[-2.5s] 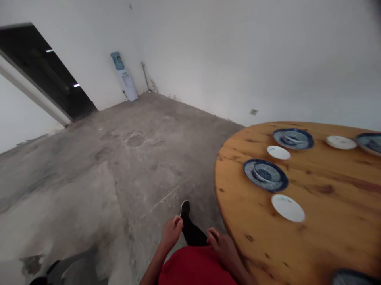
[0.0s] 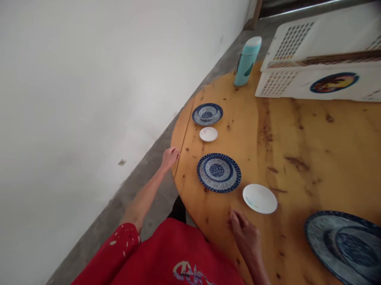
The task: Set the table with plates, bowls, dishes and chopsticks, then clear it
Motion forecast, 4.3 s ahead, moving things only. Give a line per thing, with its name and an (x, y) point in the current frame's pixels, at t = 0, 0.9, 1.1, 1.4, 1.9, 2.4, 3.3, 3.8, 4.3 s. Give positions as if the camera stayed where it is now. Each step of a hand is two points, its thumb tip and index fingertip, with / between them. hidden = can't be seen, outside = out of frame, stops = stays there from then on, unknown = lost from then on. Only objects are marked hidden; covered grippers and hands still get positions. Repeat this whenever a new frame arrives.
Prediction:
small blue patterned dish: (207, 113) (209, 110) (215, 114) (220, 158) (221, 169) (220, 165) (340, 225) outside (376, 248)
left hand: (177, 150)/(179, 155) (203, 109)/(203, 114) (205, 112)/(204, 118) (211, 148)/(209, 153) (212, 159)/(217, 154) (212, 158)/(210, 160) (309, 204)/(303, 209) (369, 241)/(355, 234) (352, 234)/(340, 211)
right hand: (230, 211)/(227, 214) (210, 188)/(209, 196) (221, 180)/(220, 185) (229, 164)/(229, 169) (228, 176)/(235, 176) (228, 174)/(227, 177) (376, 256)/(368, 270) outside outside

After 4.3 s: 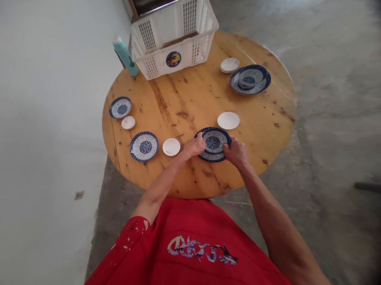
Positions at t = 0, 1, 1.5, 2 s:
small blue patterned dish: (214, 142) (213, 143) (246, 169) (379, 191)
right hand: (225, 145)/(226, 139) (222, 144)/(218, 151) (262, 171)/(257, 179) outside

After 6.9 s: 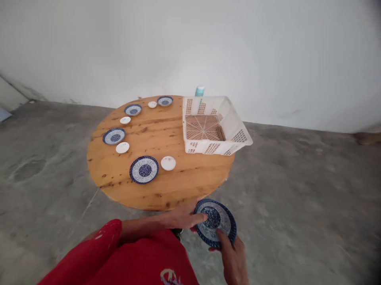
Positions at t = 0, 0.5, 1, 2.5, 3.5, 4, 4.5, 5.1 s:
small blue patterned dish: (214, 222) (222, 150) (205, 125) (199, 111) (199, 105) (199, 109) hidden hidden
right hand: (218, 227)/(214, 228) (224, 154)/(226, 164) (206, 131)/(207, 134) (200, 116)/(200, 115) unknown

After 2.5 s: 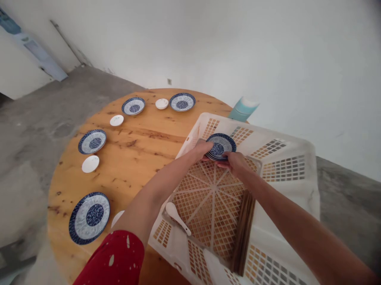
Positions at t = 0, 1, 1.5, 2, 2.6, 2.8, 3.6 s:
left hand: (215, 145)/(214, 147) (205, 172)/(205, 164) (59, 256)/(70, 250) outside outside outside (6, 192)/(17, 195)

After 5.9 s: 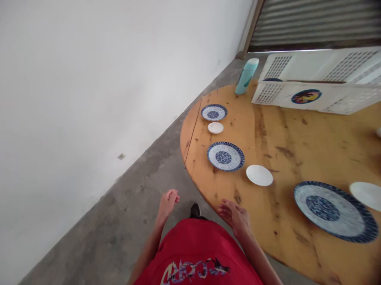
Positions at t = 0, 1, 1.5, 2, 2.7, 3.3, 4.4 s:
large blue patterned plate: (214, 112) (214, 112) (215, 109) (224, 131) (228, 152) (226, 152) (339, 207)
left hand: (176, 192)/(179, 193) (204, 114)/(204, 117) (206, 113)/(206, 113) (208, 128)/(205, 131) (214, 145)/(208, 148) (216, 144)/(210, 145) (306, 189)/(295, 194)
right hand: (224, 200)/(223, 201) (231, 168)/(228, 173) (230, 166)/(226, 170) (229, 163)/(227, 167) (231, 163)/(228, 168) (234, 161)/(230, 167) (380, 234)/(371, 238)

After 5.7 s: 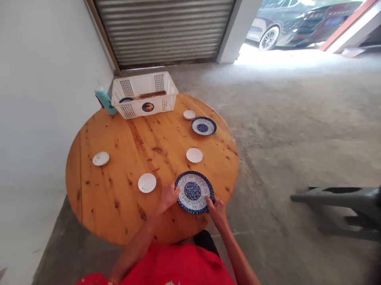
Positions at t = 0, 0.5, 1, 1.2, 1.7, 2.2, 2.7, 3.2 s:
large blue patterned plate: (194, 192) (264, 211) (296, 202) (286, 180) (253, 141) (222, 123) (207, 125) (206, 128)
left hand: (177, 186)/(177, 188) (241, 202)/(237, 203) (270, 195)/(266, 198) (265, 177)/(260, 179) (240, 143)/(236, 147) (215, 131)/(213, 135) (204, 131)/(202, 137) (204, 131)/(203, 138)
right hand: (207, 196)/(208, 205) (279, 216)/(277, 225) unknown

